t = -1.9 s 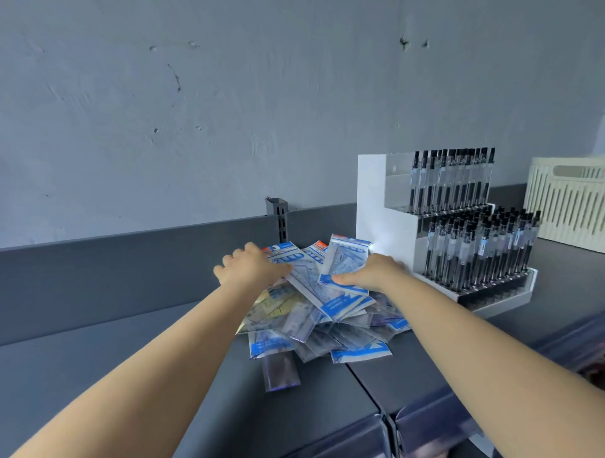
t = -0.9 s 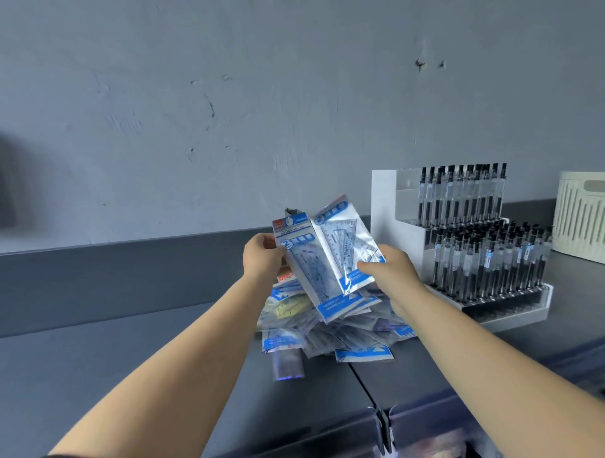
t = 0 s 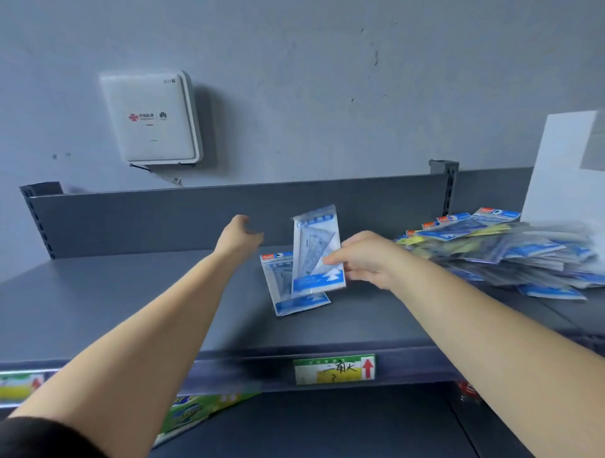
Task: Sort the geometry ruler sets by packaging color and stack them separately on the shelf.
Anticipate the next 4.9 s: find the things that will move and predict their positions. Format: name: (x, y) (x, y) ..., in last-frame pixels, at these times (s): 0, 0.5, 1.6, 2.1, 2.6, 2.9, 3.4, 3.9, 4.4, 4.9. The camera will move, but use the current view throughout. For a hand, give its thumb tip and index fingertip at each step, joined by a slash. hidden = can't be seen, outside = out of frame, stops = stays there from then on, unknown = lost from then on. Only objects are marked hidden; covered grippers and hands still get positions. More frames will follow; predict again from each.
blue set-square pack: (317, 251) (321, 271) stops
blue set-square pack: hidden hidden (459, 229) (465, 220) (470, 207) (450, 196) (310, 243) (292, 268) stops
clear ruler in sleeve: hidden hidden hidden (553, 244) outside (578, 200) (368, 215) (184, 239) (119, 284) (128, 278)
left hand: (262, 232)/(247, 218) (369, 228)/(362, 221) (441, 240)/(441, 240) (441, 231)/(447, 231) (451, 222)/(450, 223) (427, 215)/(427, 216) (292, 252)/(290, 251) (125, 273)/(124, 274) (117, 266)/(117, 263) (318, 232)/(318, 229)
right hand: (322, 261)/(329, 253) (431, 235)/(429, 222) (494, 260)/(526, 243) (578, 257)/(578, 257) outside outside/(595, 240) (369, 238)/(372, 228) (184, 269)/(189, 260) (173, 259)/(186, 253) (357, 235)/(356, 224)

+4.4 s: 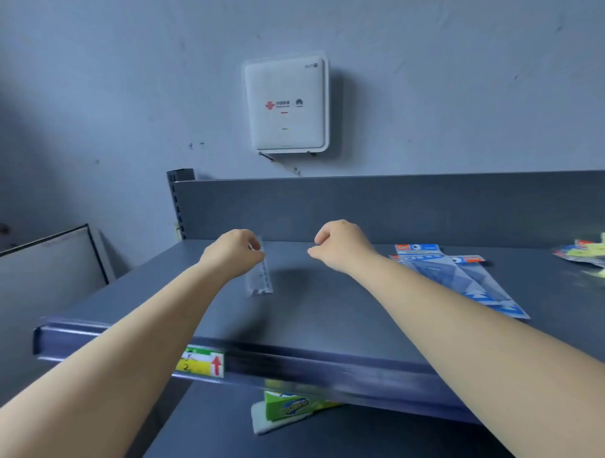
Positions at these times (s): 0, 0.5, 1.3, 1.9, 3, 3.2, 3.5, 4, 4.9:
bunch of yellow-label rulers: hidden outside outside outside outside outside (566, 192) (320, 230) (260, 294)
yellow-label ruler: hidden hidden hidden hidden hidden hidden (492, 172) (252, 228) (258, 265)
left hand: (259, 252)/(259, 249) (476, 233)/(471, 229) outside outside outside outside (479, 200)/(486, 197) (244, 242)/(246, 242) (239, 246)/(242, 240)
right hand: (318, 250)/(324, 245) (539, 240)/(532, 227) outside outside outside outside (514, 183)/(516, 184) (310, 215)/(313, 213) (286, 228)/(286, 222)

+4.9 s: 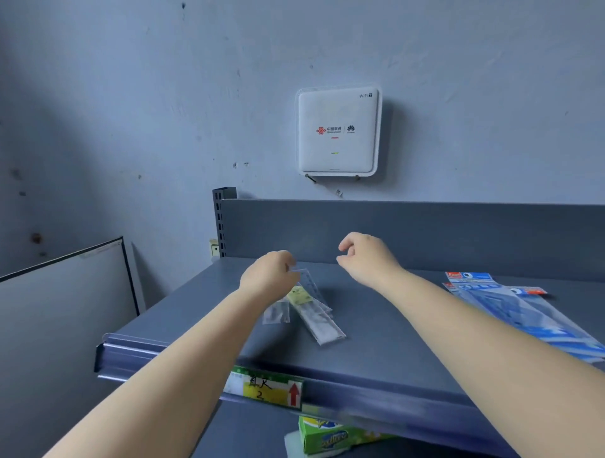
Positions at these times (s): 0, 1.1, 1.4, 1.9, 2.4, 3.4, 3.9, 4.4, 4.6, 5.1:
yellow-label ruler: outside outside outside outside outside (356, 261) (313, 302) stops
clear ruler in sleeve: hidden hidden hidden hidden outside (313, 256) (290, 307) (290, 307) hidden hidden
left hand: (292, 268)/(293, 261) outside outside outside outside (304, 275)/(293, 260) (296, 267)/(294, 256) (487, 259)/(472, 243) (587, 267)/(564, 249) outside
right hand: (343, 252)/(340, 245) outside outside outside outside (360, 265)/(359, 257) (359, 259)/(352, 249) (539, 259)/(526, 244) outside outside

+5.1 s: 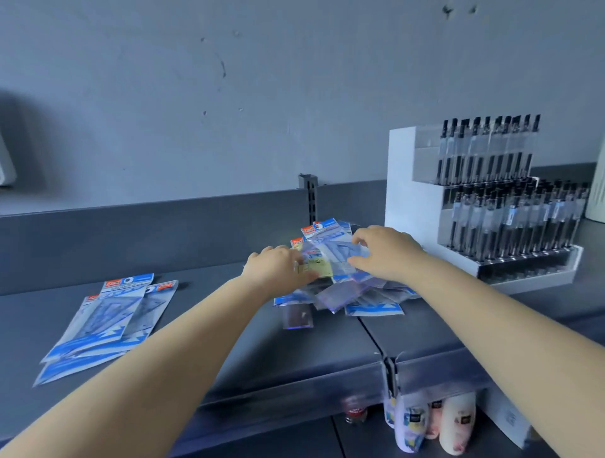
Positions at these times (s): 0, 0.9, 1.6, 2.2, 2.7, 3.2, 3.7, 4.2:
yellow-label ruler: (320, 268) (352, 210) (317, 192) (28, 239) outside hidden hidden hidden
clear ruler in sleeve: hidden hidden (258, 217) outside outside hidden hidden hidden
blue set-square pack: (340, 250) (340, 250) (340, 250) (340, 250) (340, 250) (340, 250) (340, 250) (354, 259)
left hand: (318, 267)/(305, 260) (311, 251)/(290, 263) (247, 237)/(252, 230) outside outside outside (185, 275)/(191, 258) (295, 261)/(286, 250)
right hand: (348, 255)/(349, 239) (393, 235)/(380, 231) (324, 233)/(322, 221) (29, 291)/(24, 279) outside outside (218, 275)/(220, 254) (373, 264)/(380, 255)

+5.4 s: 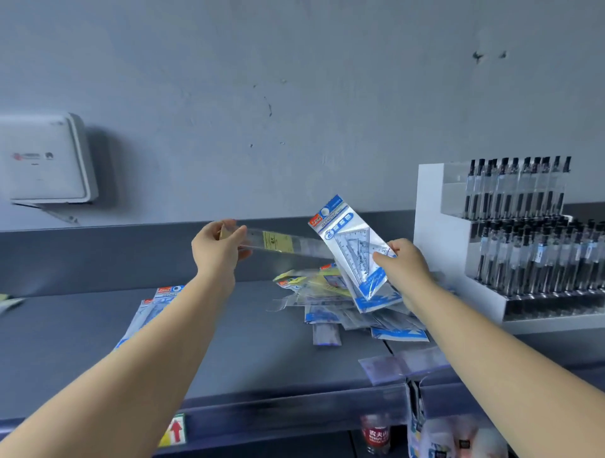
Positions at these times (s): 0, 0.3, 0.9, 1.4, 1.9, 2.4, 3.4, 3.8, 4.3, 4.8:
blue set-square pack: (352, 246) (300, 232) (169, 291) (175, 306) stops
yellow-label ruler: (279, 243) (215, 237) (43, 285) outside outside outside hidden hidden hidden hidden
blue set-square pack: hidden hidden (332, 290) (332, 290) (332, 290) (332, 290) (373, 265) (355, 240) (295, 250) (299, 248)
left hand: (241, 228)/(237, 224) (175, 225)/(166, 220) (32, 244)/(30, 241) outside outside (175, 279)/(172, 260) (337, 282)/(325, 280) (347, 245)/(346, 257) (282, 253)/(284, 256) (283, 250)/(287, 254)
right hand: (375, 252)/(379, 252) (321, 245)/(326, 241) (180, 286)/(195, 279) (36, 295)/(50, 283) (52, 282)/(61, 269) (193, 280)/(200, 263) (406, 263)/(408, 272) (382, 246)/(380, 248) (357, 266)/(358, 261) (348, 272)/(369, 278)

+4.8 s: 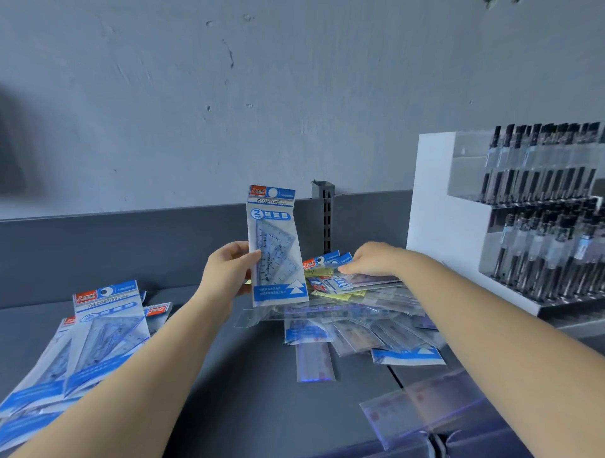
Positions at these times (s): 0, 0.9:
blue set-square pack: (276, 246) (247, 234)
yellow-label ruler: (364, 280) (352, 229)
left hand: (256, 245)/(261, 250) (230, 238)/(232, 241)
right hand: (336, 268)/(362, 275) (340, 205)/(331, 198)

